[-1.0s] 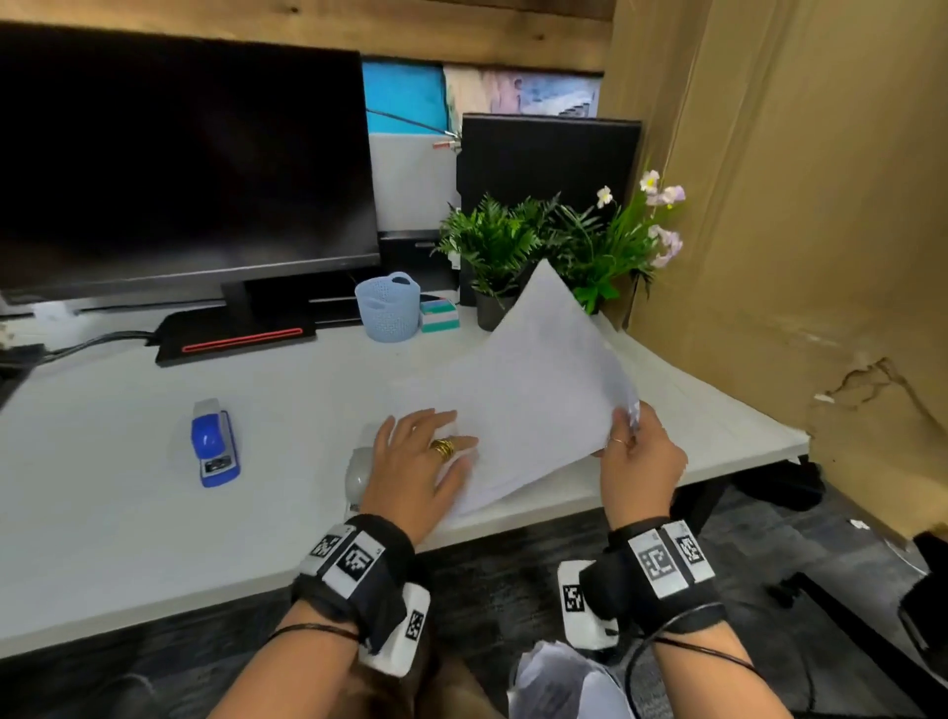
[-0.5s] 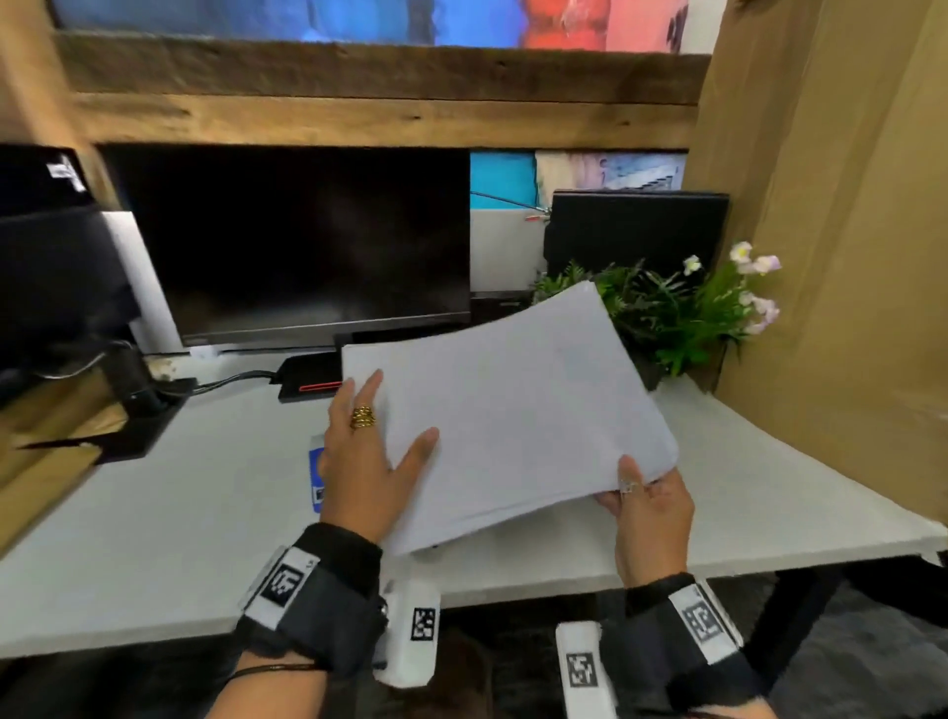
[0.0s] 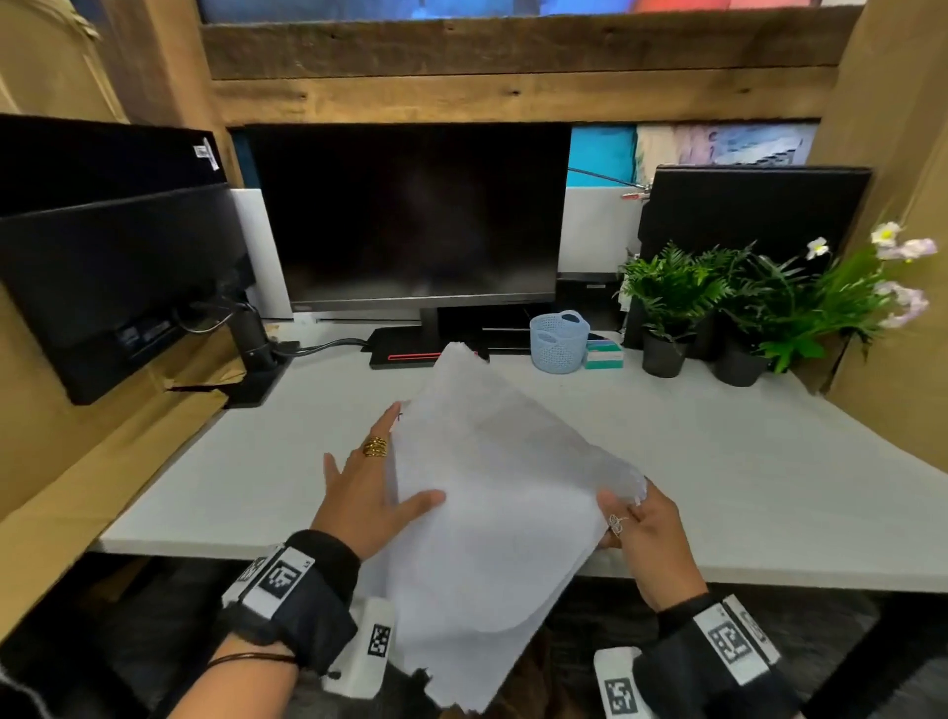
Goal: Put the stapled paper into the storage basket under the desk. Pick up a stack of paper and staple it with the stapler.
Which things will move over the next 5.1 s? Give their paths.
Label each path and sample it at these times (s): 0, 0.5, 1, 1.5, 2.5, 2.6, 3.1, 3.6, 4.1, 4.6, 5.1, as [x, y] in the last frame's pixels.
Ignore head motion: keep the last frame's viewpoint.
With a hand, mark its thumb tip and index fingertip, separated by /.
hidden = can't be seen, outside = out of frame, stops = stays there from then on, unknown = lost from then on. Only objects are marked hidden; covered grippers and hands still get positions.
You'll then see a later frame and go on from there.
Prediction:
stack of white paper: [492, 511] [393, 576] [382, 599] [437, 580] [448, 599] [446, 600] [394, 595] [391, 586] [392, 598] [387, 590] [394, 601]
gray stapler: [526, 486] [522, 484] [529, 437] [543, 423] [535, 447] [530, 447] [459, 432] [467, 434] [456, 446] [469, 438] [446, 427]
left hand: [446, 484]/[397, 401] [383, 458]/[380, 457] [437, 488]/[436, 476] [497, 471]/[473, 480] [505, 487]/[486, 492] [500, 489]/[483, 495] [441, 478]/[414, 494] [434, 478]/[426, 487] [440, 480]/[411, 507] [422, 485]/[419, 486] [412, 473]/[409, 470]
right hand: [599, 490]/[591, 466] [514, 447]/[546, 463] [519, 427]/[541, 421] [525, 405]/[537, 376] [526, 387]/[524, 415] [524, 382]/[525, 413] [434, 369]/[451, 402] [436, 373]/[460, 410] [440, 395]/[443, 434] [457, 422]/[458, 429] [430, 413]/[454, 391]

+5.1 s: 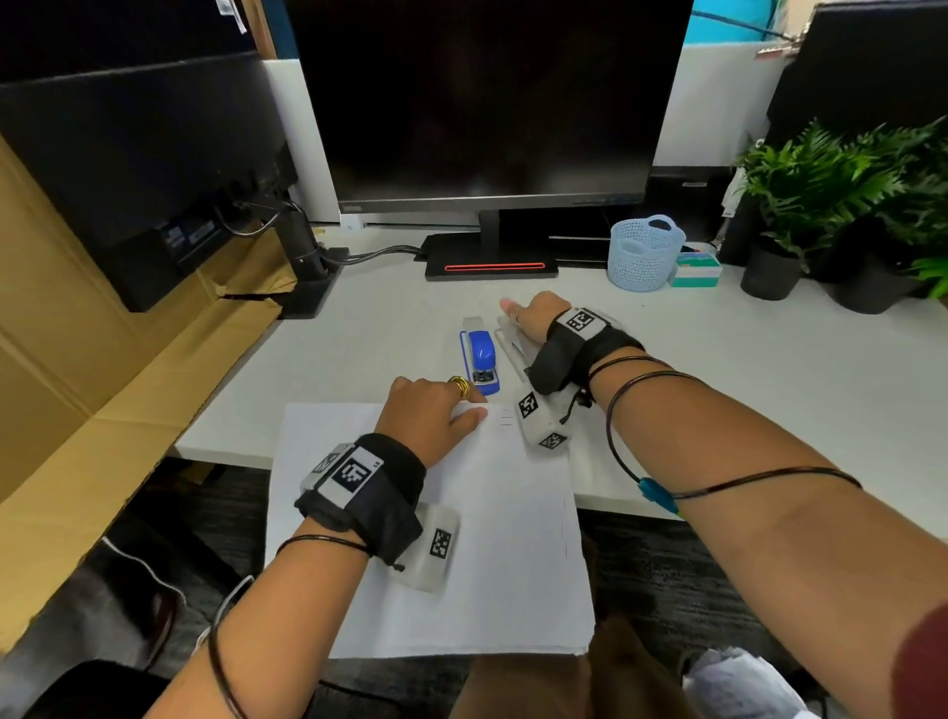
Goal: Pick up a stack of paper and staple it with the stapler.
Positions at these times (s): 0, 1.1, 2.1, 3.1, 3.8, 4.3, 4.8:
stack of white paper: [467, 526] [566, 489] [616, 508] outside outside outside outside
left hand: [485, 399]/[478, 395] [590, 430]/[588, 422] [649, 448]/[650, 441] [823, 538]/[836, 460] stops
right hand: [501, 332]/[525, 308] [696, 445]/[646, 438] [678, 487]/[675, 437] outside/[928, 685] outside outside [793, 677]/outside

